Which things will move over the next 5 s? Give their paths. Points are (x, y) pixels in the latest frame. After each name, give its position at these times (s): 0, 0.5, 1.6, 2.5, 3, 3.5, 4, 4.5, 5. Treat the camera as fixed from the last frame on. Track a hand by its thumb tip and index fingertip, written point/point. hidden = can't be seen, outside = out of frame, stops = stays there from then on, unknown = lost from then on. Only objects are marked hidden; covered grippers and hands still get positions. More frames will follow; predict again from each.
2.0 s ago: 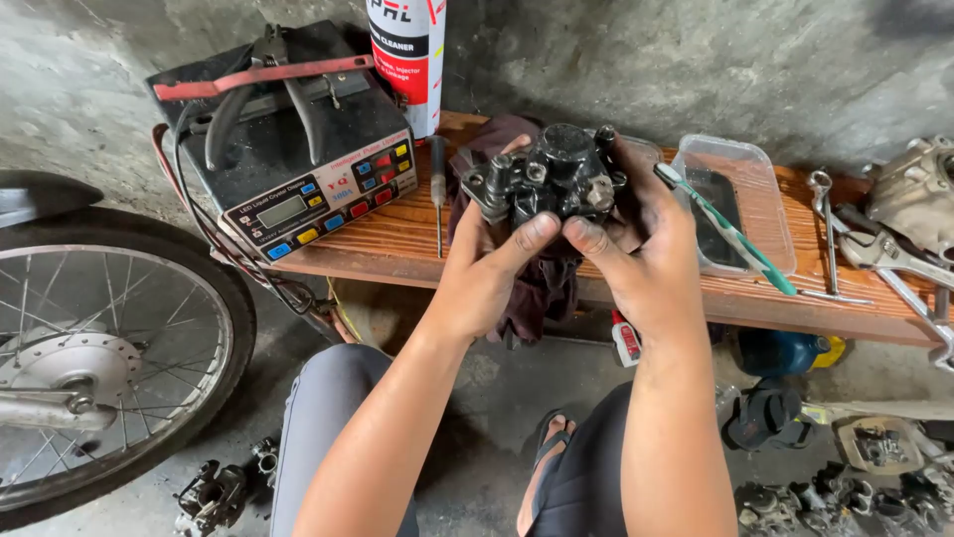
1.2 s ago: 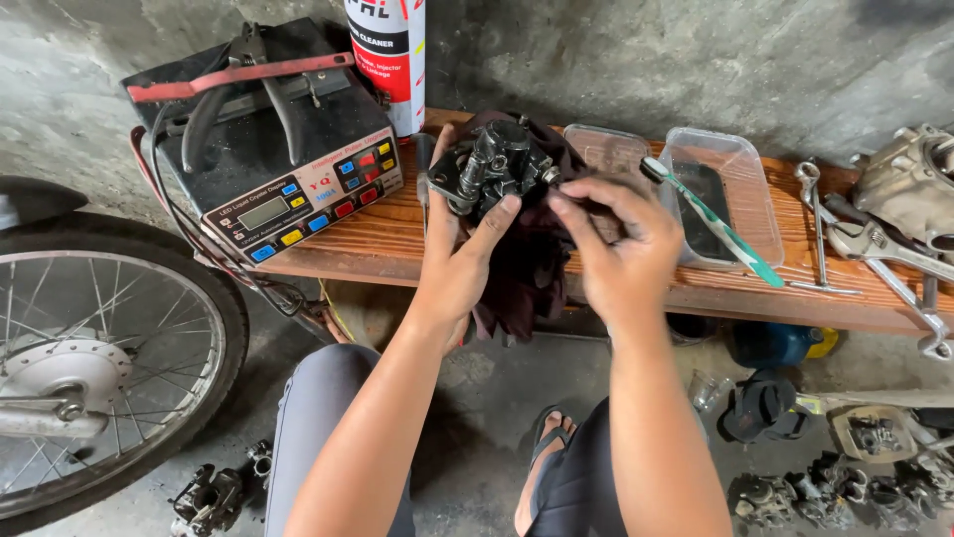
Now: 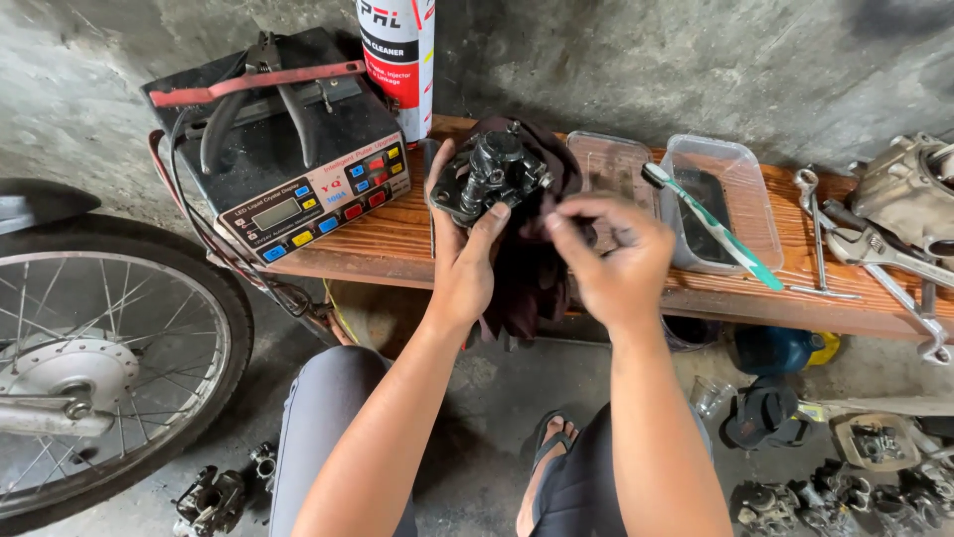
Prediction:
black metal brake caliper: (489, 173) (494, 178) (511, 183) (508, 184) (504, 181) (522, 190) (535, 201) stops
dark maroon rag: (526, 246) (538, 239) (537, 246) (534, 253) (529, 253) (545, 254) (519, 238) (535, 246) (538, 256)
left hand: (504, 207)/(451, 144) (510, 209)/(457, 140) (526, 222)/(480, 151) (519, 222)/(480, 152) (514, 215)/(477, 151) (528, 231)/(497, 160) (539, 243)/(513, 161) (542, 239)/(511, 153) (537, 248)/(525, 156)
right hand: (549, 218)/(559, 213) (573, 185)/(576, 178) (560, 185)/(564, 180) (531, 205)/(536, 203) (542, 196)/(541, 195) (552, 184)/(556, 177) (556, 200)/(559, 195) (582, 173)/(587, 170) (549, 204)/(561, 186)

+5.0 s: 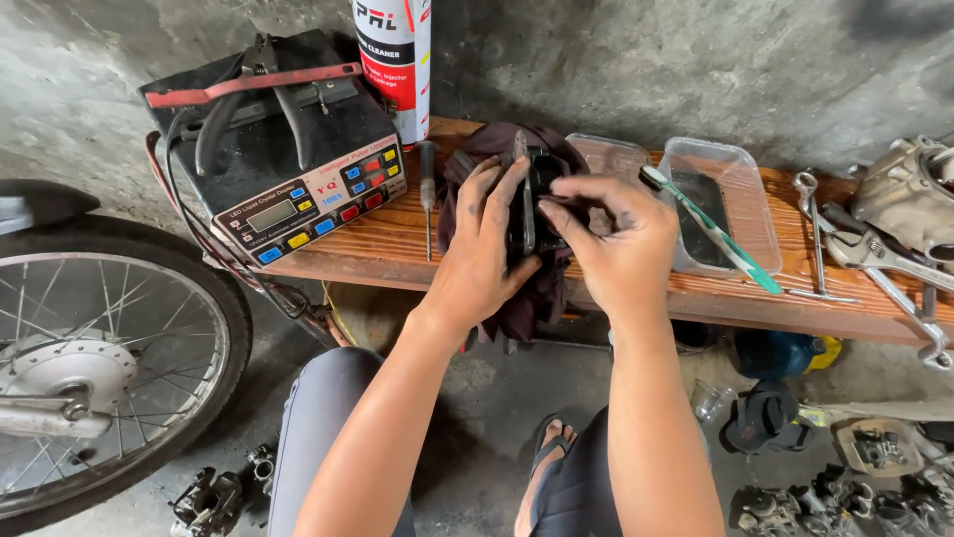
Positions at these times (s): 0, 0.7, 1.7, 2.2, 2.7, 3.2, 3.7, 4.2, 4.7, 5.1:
right hand: (546, 205)/(558, 188) (558, 178)/(559, 173) (559, 191)/(558, 189) (561, 251)/(554, 243) (544, 239)/(541, 231) (546, 248)/(540, 239) (540, 249)/(528, 239) (550, 201)/(547, 198) (554, 149)/(544, 140) (551, 200)/(548, 192)

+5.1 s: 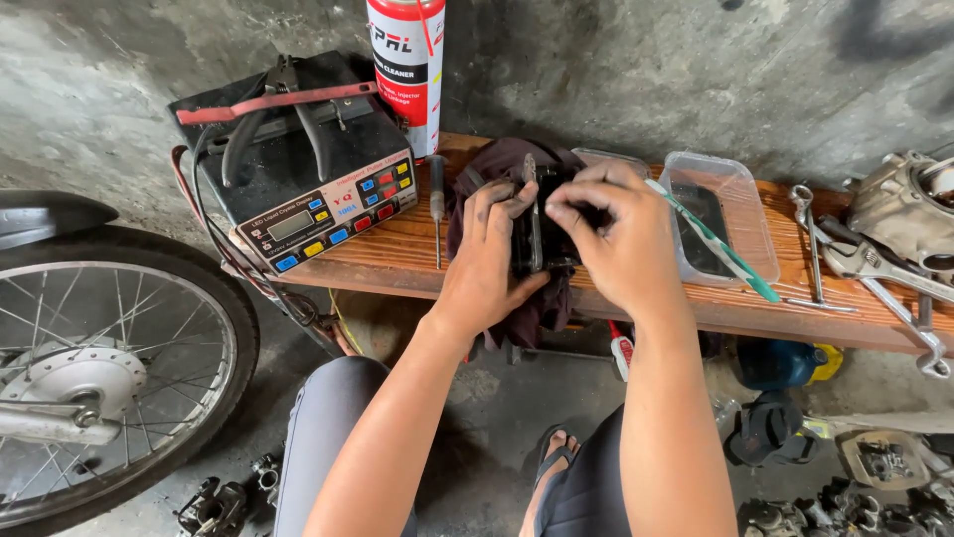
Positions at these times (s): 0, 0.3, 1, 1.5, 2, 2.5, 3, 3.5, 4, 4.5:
dark maroon rag: (537, 276) (541, 277) (545, 280) (549, 265) (542, 276) (549, 270) (565, 247) (543, 277) stops
left hand: (548, 273)/(531, 186) (547, 272)/(533, 184) (546, 275)/(533, 187) (540, 258)/(533, 170) (545, 260)/(537, 167) (547, 259)/(538, 169) (533, 246)/(514, 148) (541, 262)/(548, 176) (538, 247)/(543, 231) (520, 234)/(540, 225)
right hand: (556, 213)/(553, 205) (557, 217)/(550, 213) (561, 199)/(558, 199) (614, 232)/(611, 225) (566, 253)/(560, 246) (603, 219)/(618, 208) (673, 197)/(685, 192) (565, 248)/(576, 221) (555, 186)/(555, 182) (578, 260)/(577, 257)

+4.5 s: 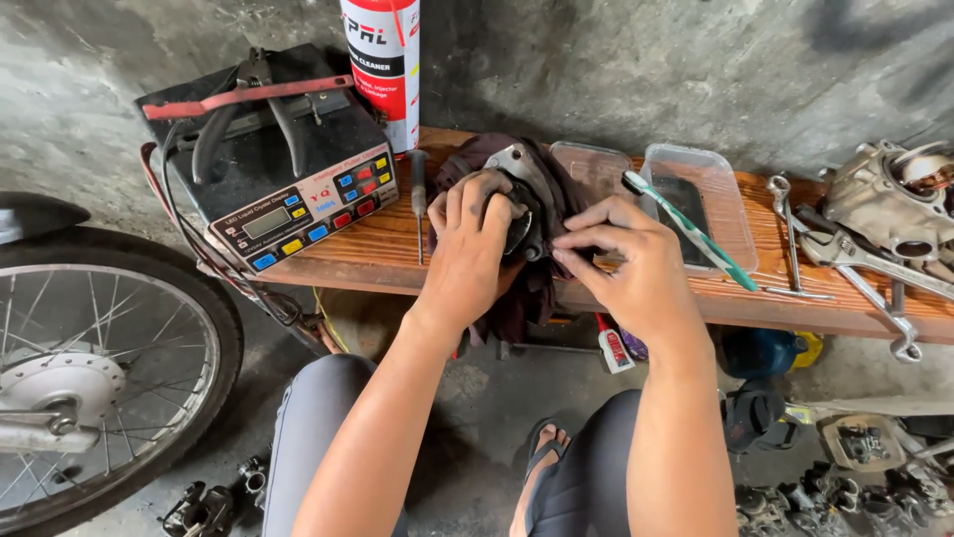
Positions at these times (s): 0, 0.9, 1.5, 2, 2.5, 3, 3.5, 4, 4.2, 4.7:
black metal brake caliper: (514, 204) (506, 195) (483, 185) (493, 197) (484, 193) (486, 197) (488, 205) (491, 209) (490, 210) (497, 226)
dark maroon rag: (522, 268) (535, 250) (525, 258) (528, 265) (524, 259) (522, 260) (524, 260) (519, 267) (521, 264) (522, 251)
left hand: (500, 223)/(520, 213) (514, 241)/(491, 208) (451, 197)/(460, 168) (447, 197)/(478, 175) (453, 186)/(475, 179) (461, 198)/(463, 178) (463, 208)/(467, 189) (490, 227)/(467, 199) (488, 228)/(468, 192) (486, 232)/(480, 199)
right hand: (560, 248)/(559, 245) (590, 221)/(593, 215) (545, 227)/(554, 192) (518, 256)/(546, 170) (532, 217)/(546, 206) (544, 223)/(549, 212) (546, 216)/(551, 205) (546, 218)/(553, 207) (548, 215)/(555, 203) (561, 211)/(571, 206)

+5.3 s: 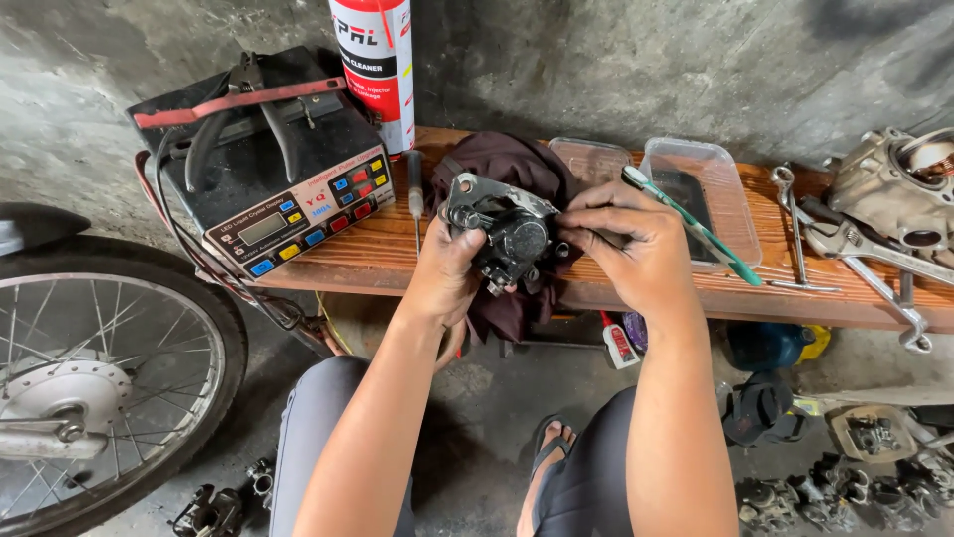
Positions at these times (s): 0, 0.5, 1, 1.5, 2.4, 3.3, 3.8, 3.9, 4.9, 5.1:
black metal brake caliper: (502, 230) (487, 210) (486, 210) (483, 208) (488, 215) (483, 211) (484, 212) (482, 213) (476, 211) (459, 215)
left hand: (491, 227)/(487, 212) (499, 220)/(469, 188) (512, 210)/(467, 187) (510, 211)/(464, 193) (518, 232)/(468, 194) (510, 233)/(457, 192) (531, 255)/(479, 197) (531, 254)/(481, 195) (503, 244)/(467, 186) (454, 214)/(452, 185)
right hand: (559, 227)/(560, 225) (556, 212)/(554, 195) (543, 226)/(551, 218) (540, 222)/(546, 215) (554, 221)/(559, 218) (566, 214)/(573, 212) (525, 200)/(528, 190) (526, 207)/(529, 197) (552, 218)/(557, 214) (558, 216)/(553, 205)

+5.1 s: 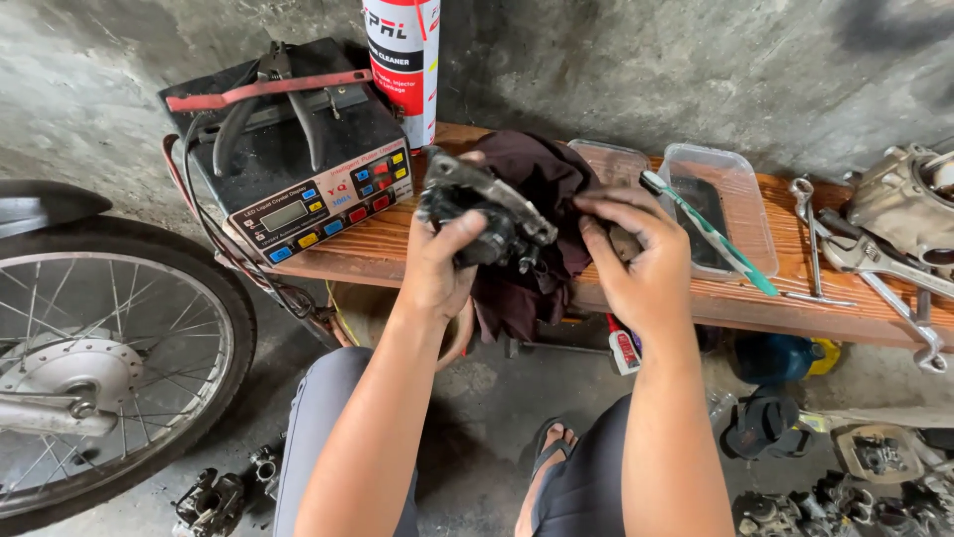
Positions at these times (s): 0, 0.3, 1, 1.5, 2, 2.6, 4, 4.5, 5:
black metal brake caliper: (486, 210) (477, 213) (513, 206) (508, 236) (520, 237) (521, 240) (498, 209) (508, 203) (507, 211)
left hand: (482, 209)/(480, 180) (440, 191)/(476, 158) (462, 159)/(471, 168) (467, 180)/(505, 170) (497, 189)/(527, 189) (495, 193)/(526, 197) (448, 171)/(476, 168) (494, 196)/(499, 185) (510, 210)/(491, 185)
right hand: (583, 216)/(579, 205) (548, 247)/(550, 194) (520, 289)/(565, 201) (511, 311)/(544, 181) (512, 270)/(553, 196) (514, 281)/(546, 192) (547, 226)/(559, 196) (564, 215)/(574, 193) (537, 253)/(568, 177)

